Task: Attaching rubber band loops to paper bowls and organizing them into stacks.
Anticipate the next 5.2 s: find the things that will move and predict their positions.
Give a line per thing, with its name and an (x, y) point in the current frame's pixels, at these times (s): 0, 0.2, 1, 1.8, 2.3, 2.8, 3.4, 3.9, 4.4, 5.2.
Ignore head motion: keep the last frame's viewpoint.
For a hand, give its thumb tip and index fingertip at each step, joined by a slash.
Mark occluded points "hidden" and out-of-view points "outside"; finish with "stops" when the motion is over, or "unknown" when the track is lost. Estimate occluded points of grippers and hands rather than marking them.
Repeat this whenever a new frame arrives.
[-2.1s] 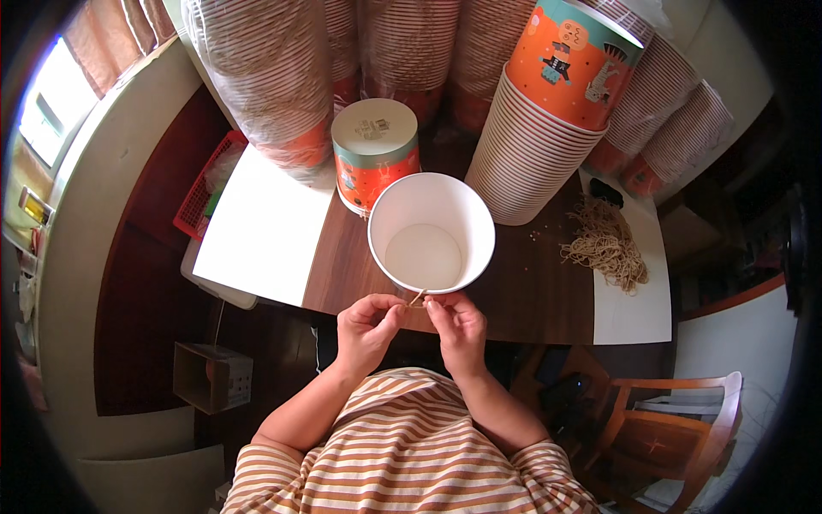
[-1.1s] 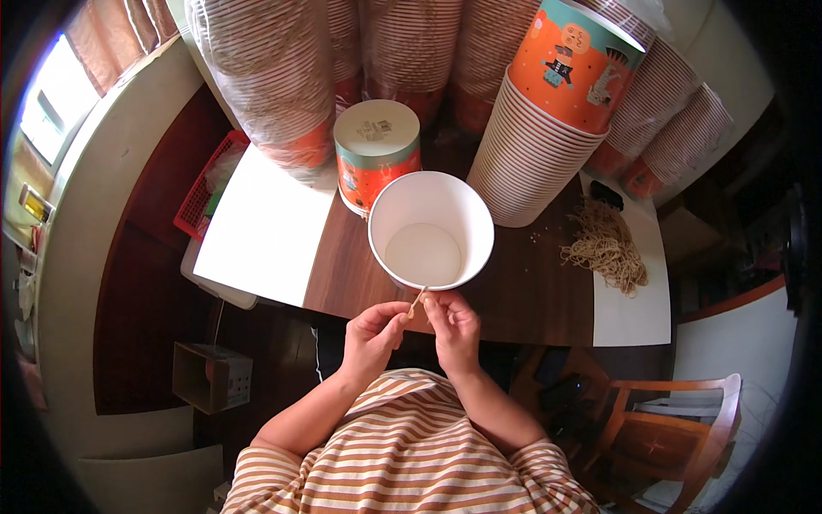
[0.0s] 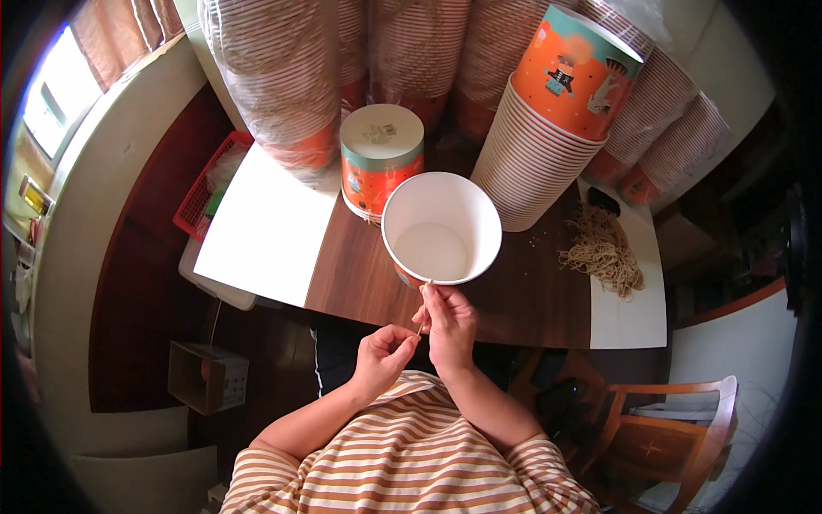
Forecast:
orange paper bowl with white interior: (439, 233) (438, 231) (454, 221) stops
tan string loop: (421, 326) (425, 332) (428, 317) (458, 348) (459, 342) (441, 319) (442, 315) (443, 314) (445, 320) (447, 321)
left hand: (414, 338)/(417, 341) (417, 340)/(420, 343) (389, 369)/(399, 367) (384, 359)/(395, 376) (381, 363)/(390, 376) (402, 350)/(410, 371) (404, 351)/(411, 363) (409, 365)/(409, 366) (403, 380)/(413, 368) (439, 172)/(442, 165)
right hand: (430, 288)/(422, 288) (431, 286)/(423, 286) (479, 299)/(492, 286) (458, 346)/(463, 346) (460, 347)/(466, 328) (409, 360)/(403, 345) (416, 358)/(415, 349) (421, 359)/(424, 355) (425, 366)/(422, 368) (447, 345)/(449, 344)

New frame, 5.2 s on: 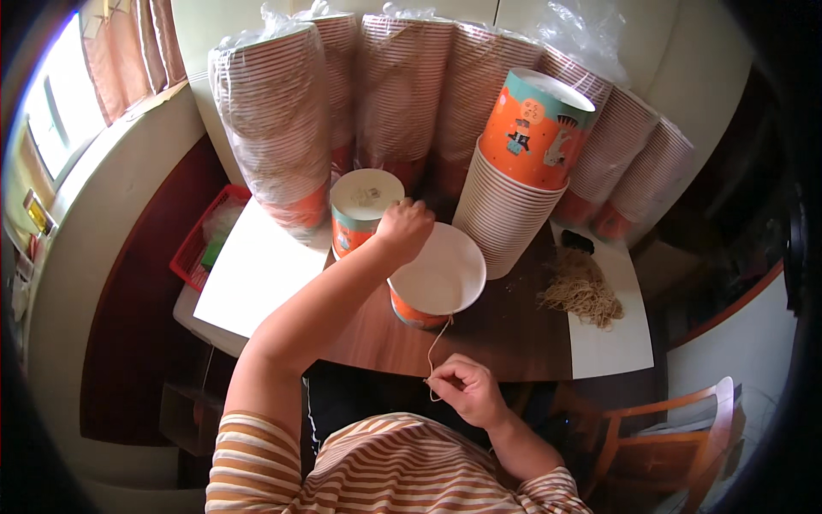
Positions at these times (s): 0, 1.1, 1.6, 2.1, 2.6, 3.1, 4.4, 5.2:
orange paper bowl with white interior: (435, 275) (433, 311) (434, 311) (436, 309) (444, 310) stops
tan string loop: (430, 360) (461, 349) (459, 350) (470, 360) (480, 370) (407, 303) (396, 302) (394, 302)
left hand: (420, 229)/(423, 223) (388, 283)/(388, 282) (397, 277)/(387, 280) (399, 276)/(387, 280) (397, 286)/(378, 302) (378, 307)/(379, 305) stops
right hand: (432, 381)/(434, 380) (461, 346)/(466, 346) (461, 347)/(465, 346) unknown

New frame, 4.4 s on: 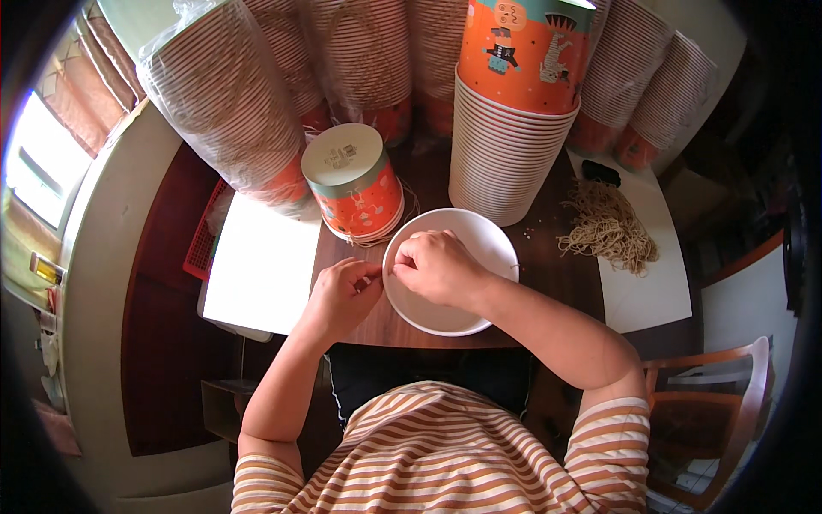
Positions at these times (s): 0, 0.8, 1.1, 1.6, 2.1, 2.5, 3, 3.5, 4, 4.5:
orange paper bowl with white interior: (451, 272) (451, 272) (454, 270) (438, 251) (430, 256) (429, 265) stops
tan string loop: (392, 272) (390, 273) (414, 286) (430, 299) (410, 327) (411, 317) (423, 331) (426, 273) (425, 275) (418, 282)
left hand: (378, 284)/(380, 272) (379, 279)/(379, 274) (376, 288)/(381, 291) (393, 347)/(394, 347) (404, 346)/(404, 348) (414, 329)/(416, 313) (412, 323)/(418, 322) (400, 325)/(411, 323) stops
right hand: (399, 268)/(407, 270) (392, 273)/(396, 273) (403, 327)/(407, 277) (470, 316)/(471, 299) (422, 333)/(409, 321) (413, 324)/(412, 321) (435, 337)/(415, 327) (436, 313)/(440, 308) (414, 337)/(418, 330) (438, 344)/(437, 330)

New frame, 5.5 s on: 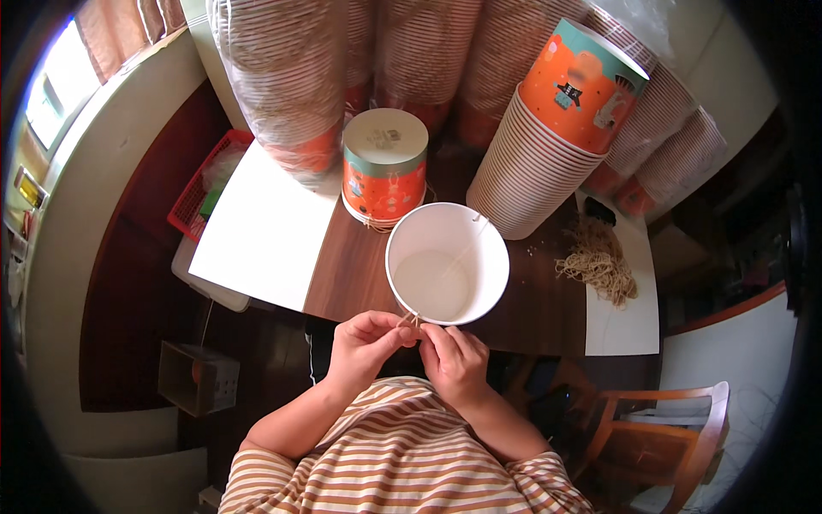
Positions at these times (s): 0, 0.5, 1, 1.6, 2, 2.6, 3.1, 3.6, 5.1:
orange paper bowl with white interior: (447, 263) (388, 255) (387, 254) (386, 255) (385, 257) (369, 262) stops
tan string loop: (443, 275) (382, 262) (381, 264) (390, 263) (388, 263) (372, 273) (366, 272) stops
left hand: (403, 331)/(405, 326) (390, 329)/(386, 323) (387, 329)/(383, 324) (386, 334)/(386, 324) (383, 340)/(387, 333) (375, 333)/(380, 330) (372, 331)/(378, 328) (378, 337)/(376, 323) (378, 325)/(382, 323)
right hand: (429, 336)/(428, 326) (409, 323)/(400, 320) (408, 324)/(396, 321) (408, 327)/(395, 327) (401, 324)/(387, 320) (406, 320)/(405, 315) (399, 319)/(395, 319) stops

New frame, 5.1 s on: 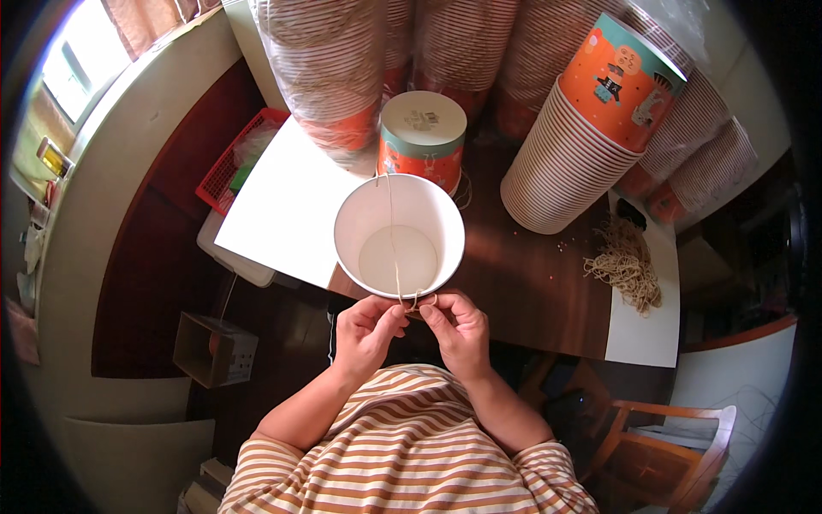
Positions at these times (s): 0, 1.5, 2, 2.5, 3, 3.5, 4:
tan string loop: (394, 252) (385, 264) (365, 256) (372, 258) (377, 257) (377, 256) (372, 272)
left hand: (403, 307)/(406, 306) (397, 335)/(393, 337) (373, 326)/(370, 322) (401, 322)/(404, 309) (401, 328)/(406, 317) (401, 328)/(405, 322) (354, 269)/(333, 243)
right hand: (423, 308)/(423, 305) (420, 305)/(413, 307) (410, 297)/(405, 294) (412, 308)/(406, 302) (416, 300)/(410, 301) (410, 287)/(405, 292) (451, 288)/(441, 284)

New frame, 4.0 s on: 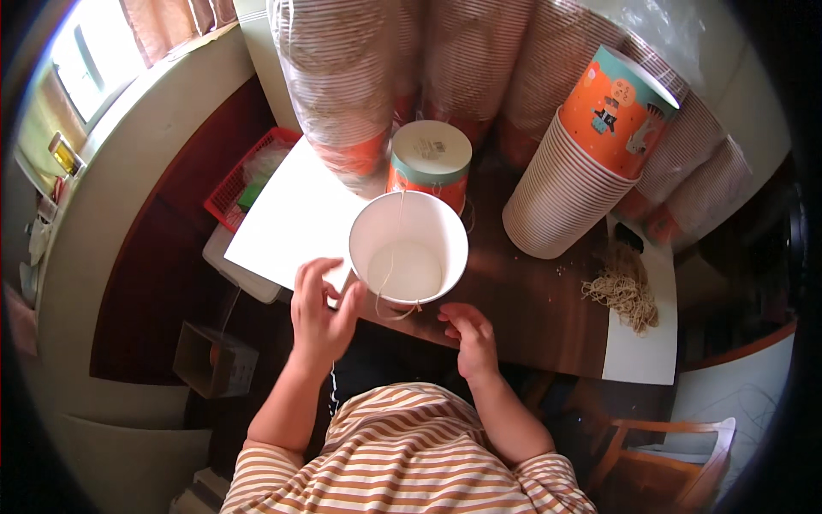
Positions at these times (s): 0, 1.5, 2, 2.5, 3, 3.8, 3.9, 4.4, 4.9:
orange paper bowl with white interior: (408, 251) (467, 245) (479, 253) (468, 253) (484, 256) (502, 228) (517, 187) (452, 137) (415, 159)
tan string loop: (379, 293) (402, 239) (424, 299) (415, 234) (425, 326) (413, 237) (438, 169) (385, 166) (372, 201)
left hand: (363, 289)/(342, 264) (446, 339)/(451, 320) (431, 264)/(438, 253) (438, 263)/(436, 256) (391, 256)/(406, 243) (397, 252)/(414, 218) (385, 232)/(391, 185) (390, 217)/(386, 191) (394, 221)/(388, 196)
right hand: (453, 309)/(444, 305) (521, 305)/(527, 303) (498, 321)/(510, 316) (498, 314)/(512, 316) (540, 299)/(524, 277) (559, 279)/(545, 257) (594, 265)/(595, 250) (520, 165)/(517, 150) (465, 165)/(460, 152)

